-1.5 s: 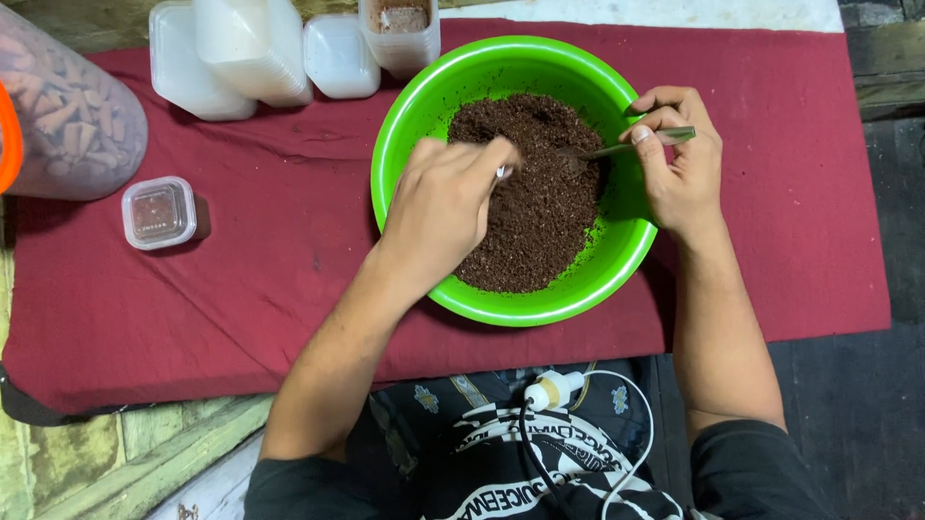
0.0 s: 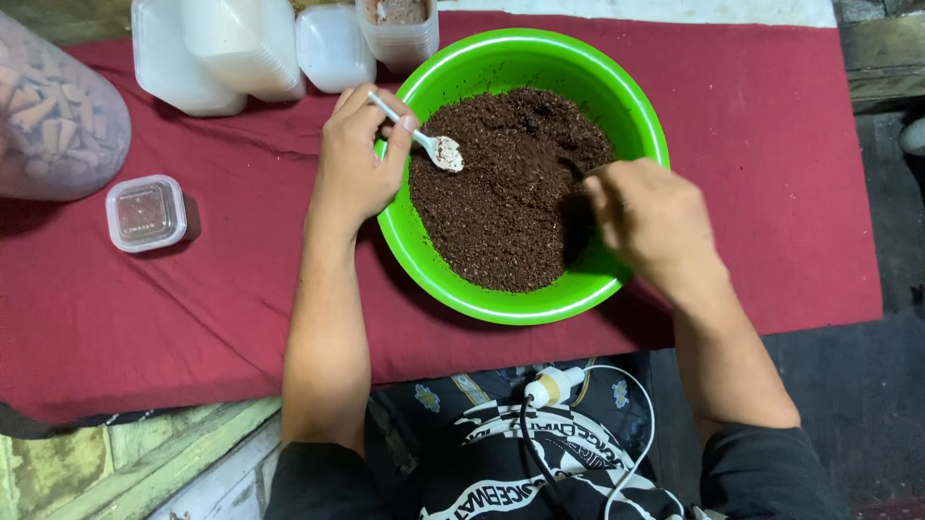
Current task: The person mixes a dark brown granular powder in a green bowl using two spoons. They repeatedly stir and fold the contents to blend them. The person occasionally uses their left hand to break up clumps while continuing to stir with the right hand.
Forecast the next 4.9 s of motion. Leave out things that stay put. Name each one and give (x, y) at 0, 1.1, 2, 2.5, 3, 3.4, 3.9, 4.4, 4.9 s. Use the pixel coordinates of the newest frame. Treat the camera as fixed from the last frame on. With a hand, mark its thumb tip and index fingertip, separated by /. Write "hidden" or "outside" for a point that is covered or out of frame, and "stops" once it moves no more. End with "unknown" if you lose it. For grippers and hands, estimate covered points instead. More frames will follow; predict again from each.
white plastic spoon: (421, 137) (419, 138) (423, 139) (422, 140) (421, 140) (422, 141) (423, 141) (420, 149) (405, 159)
metal spoon: (590, 185) (565, 176) (607, 186) (615, 198) (592, 258) (591, 202) (571, 204) (601, 130) (607, 151)
green plastic bowl: (523, 176) (517, 177) (519, 175) (521, 175) (522, 176) (520, 177) (521, 178) (516, 189) (509, 195)
left hand: (407, 119)/(410, 127) (406, 122)/(409, 130) (410, 120)/(410, 131) (410, 120)/(410, 128) (409, 120)/(410, 128) (409, 123)/(411, 129) (407, 118)/(415, 131) (406, 131)/(414, 141) (394, 143)/(398, 146)
right hand: (593, 185)/(605, 194) (576, 185)/(578, 185) (633, 200)/(622, 198) (636, 213)/(633, 212) (614, 269)/(611, 263) (609, 213)/(605, 208) (589, 206)/(580, 205) (608, 130)/(607, 129) (634, 149)/(626, 151)

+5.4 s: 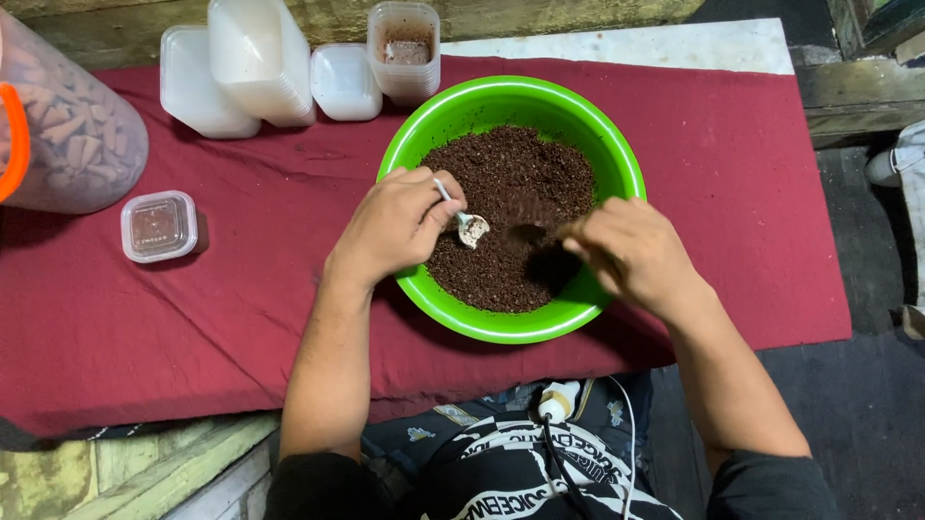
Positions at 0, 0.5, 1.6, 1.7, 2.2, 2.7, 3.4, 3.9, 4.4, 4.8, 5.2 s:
white plastic spoon: (460, 215) (428, 183) (407, 167) (409, 167) (410, 168) (410, 169) (414, 167) (417, 168) (414, 169) (413, 168) (403, 157)
metal spoon: (561, 234) (593, 159) (564, 221) (557, 234) (561, 242) (565, 208) (528, 239) (510, 265) (578, 164) (530, 215) (510, 144)
left hand: (460, 196)/(462, 204) (418, 176)/(430, 176) (398, 158)/(403, 163) (395, 156)/(404, 163) (401, 158)/(406, 162) (402, 165)/(404, 165) (407, 159)/(410, 161) (406, 160)/(411, 164) (408, 162)/(411, 164) (407, 161)/(409, 165) (396, 153)/(400, 157)
right hand: (569, 241)/(573, 242) (602, 158)/(594, 159) (566, 239)/(572, 242) (565, 244)/(560, 242) (564, 240)/(570, 246) (580, 207)/(586, 221) (542, 255)/(533, 255) (526, 281)/(513, 275) (590, 171)/(582, 167) (546, 233)/(541, 227) (516, 141)/(506, 137)

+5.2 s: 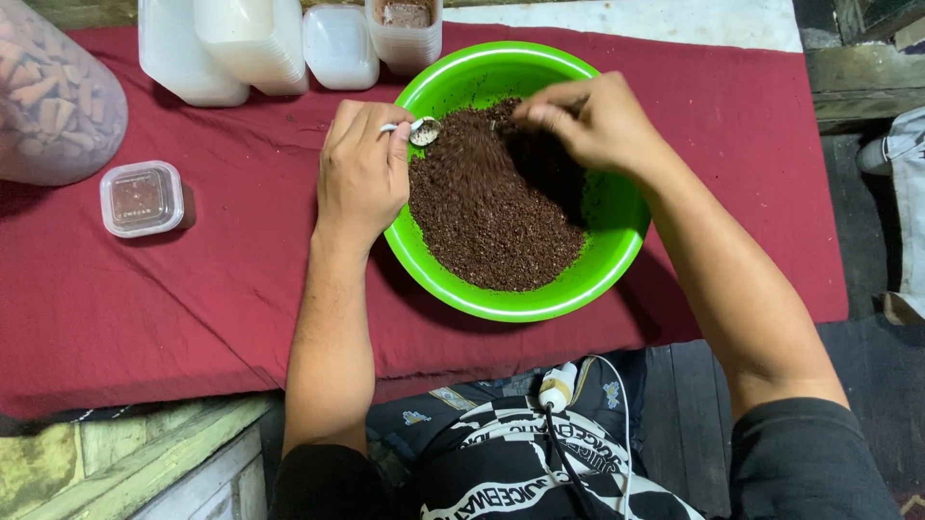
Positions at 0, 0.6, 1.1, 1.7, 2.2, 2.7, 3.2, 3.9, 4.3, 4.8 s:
metal spoon: (520, 118) (474, 157) (570, 193) (554, 164) (578, 221) (556, 202) (530, 214) (601, 205) (594, 225) (572, 197)
right hand: (526, 115)/(516, 110) (478, 162)/(461, 151) (629, 206)/(583, 205) (588, 168)/(568, 166) (606, 246)/(585, 237) (578, 206)/(560, 206) (550, 216)/(536, 215) (617, 212)/(610, 217) (588, 226)/(608, 232) (564, 195)/(572, 198)

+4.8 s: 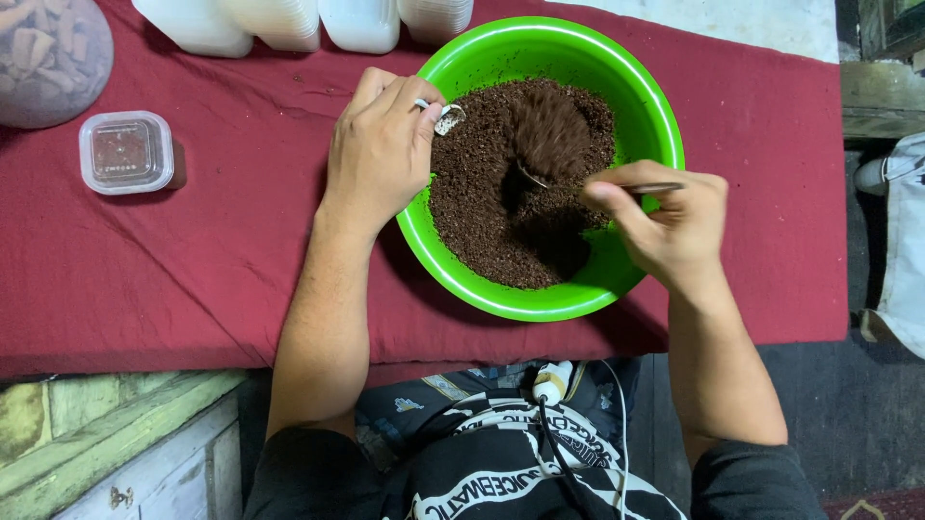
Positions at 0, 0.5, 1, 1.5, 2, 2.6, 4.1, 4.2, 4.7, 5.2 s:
metal spoon: (596, 189) (566, 183) (559, 170) (602, 221) (618, 154) (597, 215) (554, 260) (535, 249) (596, 135) (601, 223)
right hand: (588, 186)/(596, 190) (566, 181)/(564, 180) (570, 178)/(556, 172) (614, 229)/(603, 223) (625, 154)/(618, 148) (609, 226)/(600, 222) (583, 286)/(567, 265) (565, 275)/(542, 258) (604, 148)/(596, 136) (616, 237)/(608, 236)

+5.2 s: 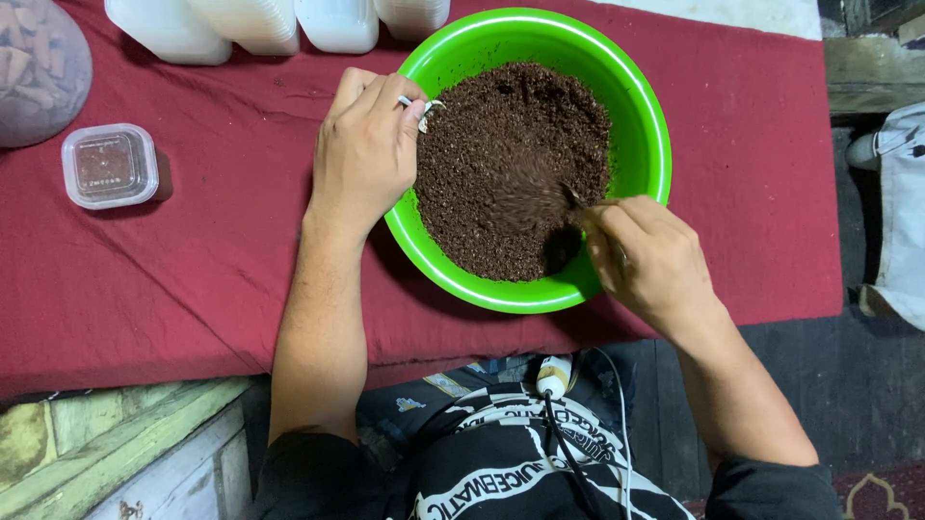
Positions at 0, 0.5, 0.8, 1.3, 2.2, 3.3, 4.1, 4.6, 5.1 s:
metal spoon: (582, 212) (566, 218) (535, 246) (593, 148) (584, 226) (553, 200) (563, 241) (590, 174) (584, 213)
right hand: (598, 225)/(590, 225) (582, 229)/(571, 222) (550, 260)/(536, 258) (607, 160)/(604, 157) (586, 250)/(592, 252) (569, 229)/(552, 210) (604, 259)/(570, 244) (593, 187)/(593, 184) (595, 229)/(589, 230)

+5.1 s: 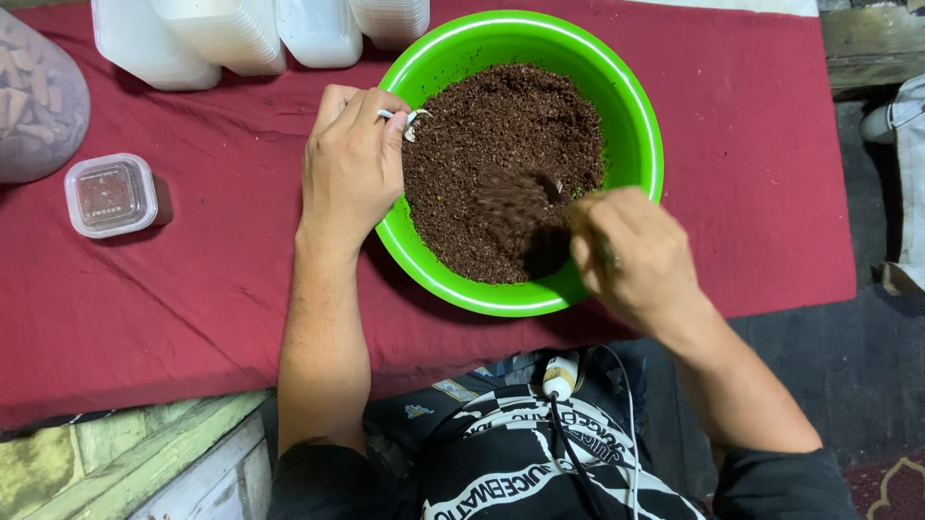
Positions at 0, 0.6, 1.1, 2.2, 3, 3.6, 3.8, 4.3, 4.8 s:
white plastic spoon: (406, 118) (406, 119) (407, 116) (478, 171) (474, 173) (491, 151) (499, 139) (462, 222) (474, 147)
metal spoon: (572, 209) (561, 208) (528, 233) (607, 124) (611, 125) stops
left hand: (401, 114)/(398, 119) (400, 114)/(400, 118) (401, 112)/(399, 118) (468, 165)/(475, 162) (474, 187)/(461, 192) (470, 160)/(485, 150) (483, 134)/(501, 121) (451, 208)/(455, 222) (468, 135)/(467, 143)
right hand: (584, 225)/(578, 226) (590, 216)/(568, 214) (554, 242)/(536, 239) (624, 116)/(609, 119) (628, 116)/(613, 119) (630, 119)/(618, 126) (628, 116)/(617, 122) stops

